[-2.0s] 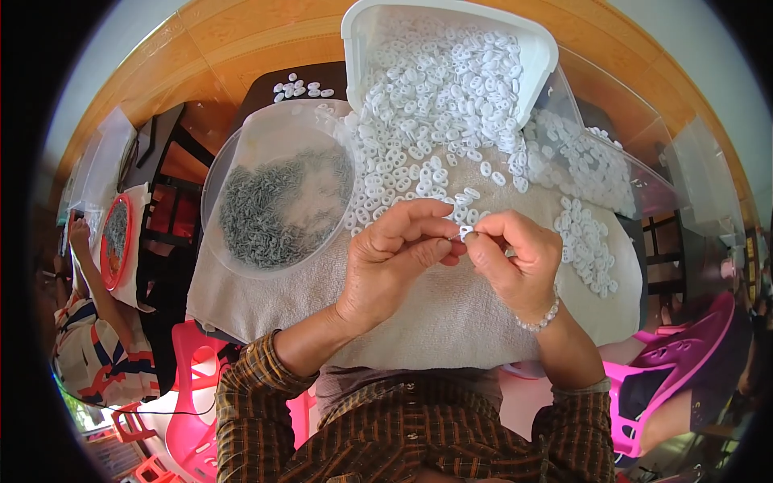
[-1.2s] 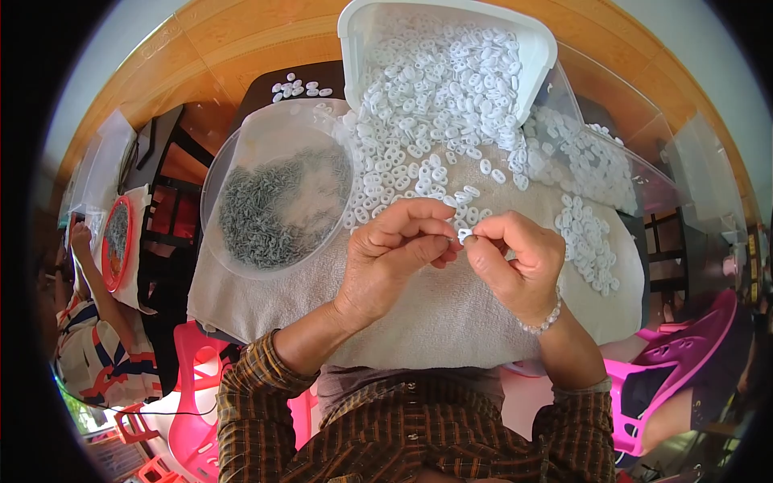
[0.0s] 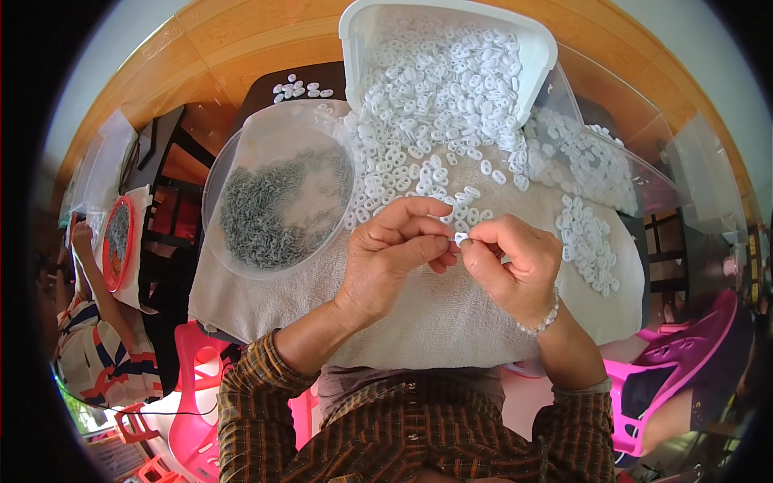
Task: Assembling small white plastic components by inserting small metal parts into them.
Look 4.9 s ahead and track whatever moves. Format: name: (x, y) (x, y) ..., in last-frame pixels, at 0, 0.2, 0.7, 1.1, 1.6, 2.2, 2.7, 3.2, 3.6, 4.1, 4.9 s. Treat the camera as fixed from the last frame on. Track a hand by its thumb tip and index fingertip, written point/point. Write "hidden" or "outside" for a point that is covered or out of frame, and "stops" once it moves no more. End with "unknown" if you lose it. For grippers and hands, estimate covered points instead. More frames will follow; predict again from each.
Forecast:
left hand: (440, 242)/(445, 209) (441, 241)/(446, 210) (441, 249)/(446, 213) (440, 253)/(445, 216) (439, 251)/(442, 217) (441, 246)/(441, 208) (446, 246)/(451, 217) (442, 241)/(451, 234) (442, 241)/(449, 238) (441, 238)/(449, 237) (443, 240)/(453, 220)

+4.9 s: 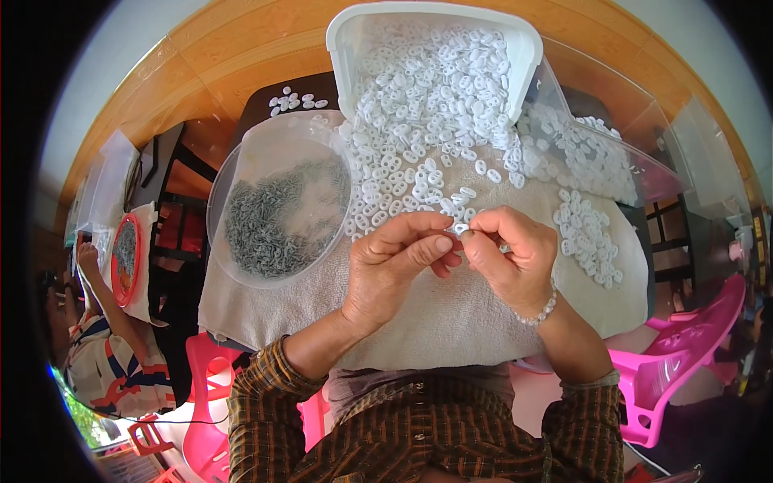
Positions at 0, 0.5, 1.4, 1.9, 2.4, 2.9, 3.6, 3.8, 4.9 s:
white oval plastic piece: (460, 228) (457, 228) (466, 217) (478, 197) (474, 209) (467, 223) (465, 222) (479, 219) (466, 235)
left hand: (439, 241)/(448, 222) (441, 239)/(448, 233) (439, 236)/(445, 219) (445, 250)/(456, 234) (437, 241)/(442, 219) (431, 227)/(439, 218) (435, 238)/(443, 221) (436, 235)/(447, 220) (438, 232)/(450, 217)
right hand: (471, 231)/(475, 232) (464, 232)/(472, 232) (472, 220)/(473, 221) (487, 201)/(482, 204) (482, 213)/(480, 218) (477, 224)/(471, 225) (475, 223)/(468, 220) (485, 222)/(475, 220) (477, 236)/(484, 237)

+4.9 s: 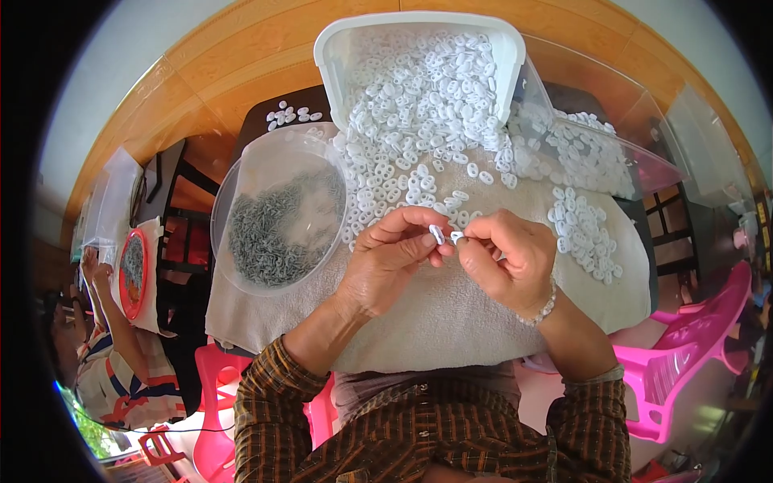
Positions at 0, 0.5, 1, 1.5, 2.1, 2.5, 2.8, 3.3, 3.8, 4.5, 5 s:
right hand: (468, 237)/(474, 239) (461, 239)/(474, 243) (459, 242)/(475, 245) (461, 242)/(474, 246) (465, 239)/(475, 246) (461, 238)/(472, 242) (464, 237)/(471, 239) (459, 236)/(468, 240) (450, 243)/(455, 224) (450, 241)/(454, 221) (448, 242)/(449, 217)

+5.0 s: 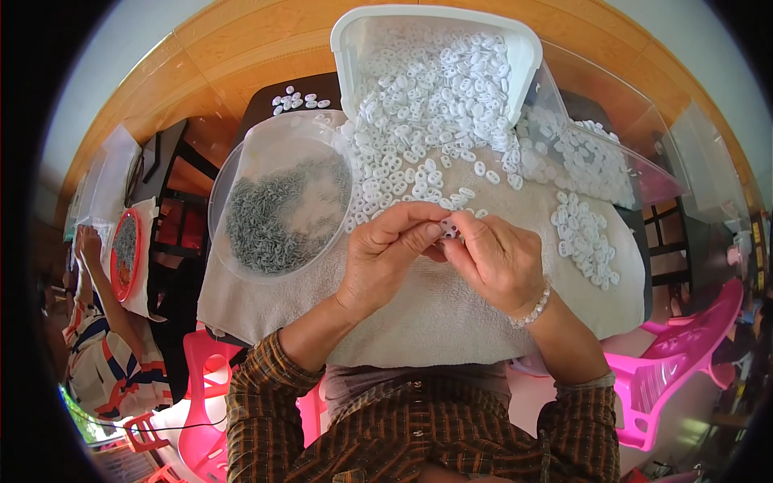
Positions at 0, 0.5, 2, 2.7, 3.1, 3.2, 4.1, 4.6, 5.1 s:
white oval plastic piece: (451, 229) (444, 235) (561, 216) hidden hidden hidden hidden hidden hidden
white oval plastic piece: (446, 231) (441, 236) (557, 218) hidden hidden hidden hidden hidden hidden
white oval plastic piece: hidden hidden hidden hidden (455, 200) (457, 202) (450, 218) (447, 220) (440, 221)
left hand: (433, 229)/(446, 214) (430, 233)/(441, 223) (452, 261)/(453, 255) (460, 272)/(463, 264) (455, 261)/(455, 251) (452, 250)/(452, 240) (434, 222)/(443, 221) (439, 224)/(444, 225) (433, 225)/(438, 225)
right hand: (454, 238)/(458, 213) (451, 243)/(452, 215) (561, 222)/(571, 228) (468, 197)/(465, 191) (468, 200)/(460, 197) (470, 205)/(461, 205) (464, 220)/(462, 214) (459, 229)/(458, 222) (452, 224)/(452, 218)

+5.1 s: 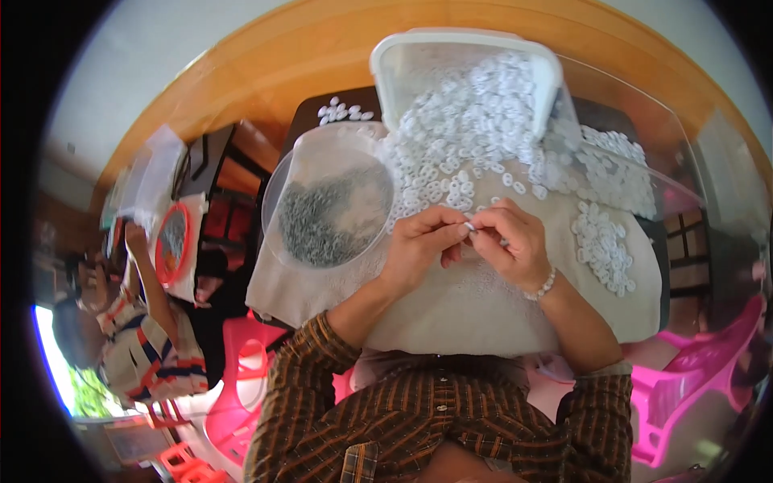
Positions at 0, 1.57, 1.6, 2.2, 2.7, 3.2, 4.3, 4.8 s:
small metal spring: hidden hidden hidden hidden hidden (449, 235) (471, 239) (471, 238)
left hand: (463, 229)/(467, 230) (328, 213)/(336, 207) (329, 212)/(338, 205) (348, 210)/(353, 202) (342, 216)/(347, 208) (432, 240)/(438, 227) (460, 243)/(465, 232) (465, 245)/(467, 241)
right hand: (478, 229)/(478, 224) (470, 225)/(475, 225) (471, 227)/(475, 226) (476, 227)/(481, 227) (466, 230)/(471, 228) (484, 232)/(483, 229) (490, 237)/(491, 234) (478, 238)/(480, 236)

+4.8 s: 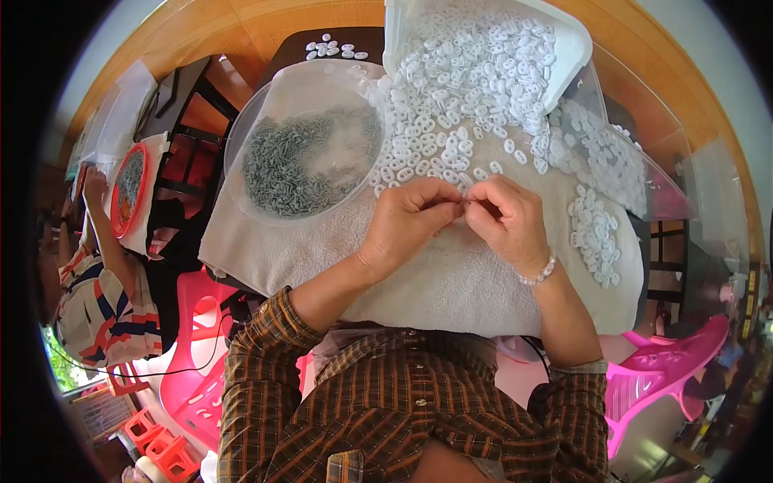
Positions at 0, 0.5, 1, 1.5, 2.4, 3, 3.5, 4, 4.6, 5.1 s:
white oval plastic piece: hidden (472, 221) (469, 221) (468, 222) (487, 196) (491, 202) hidden hidden hidden hidden
small metal spring: (464, 203) (464, 204) (464, 205) (459, 199) (482, 195) (478, 193) (479, 198) (475, 201) (474, 208) (473, 199)
left hand: (456, 209)/(459, 205) (431, 214)/(437, 212) (457, 202)/(462, 209) (450, 195)/(456, 196) (473, 188)/(479, 199) (467, 187)/(472, 193) (465, 190)/(471, 194) (467, 197)/(470, 201) (468, 207)/(471, 214) (467, 197)/(468, 208)
right hand: (473, 204)/(475, 201) (485, 199)/(486, 198) (474, 204)/(475, 201) (477, 223)/(483, 221) (493, 197)/(496, 196) (499, 204)/(497, 187) (487, 205)/(491, 202) (483, 207)/(486, 204) (480, 211)/(482, 209) (483, 203)/(486, 202)

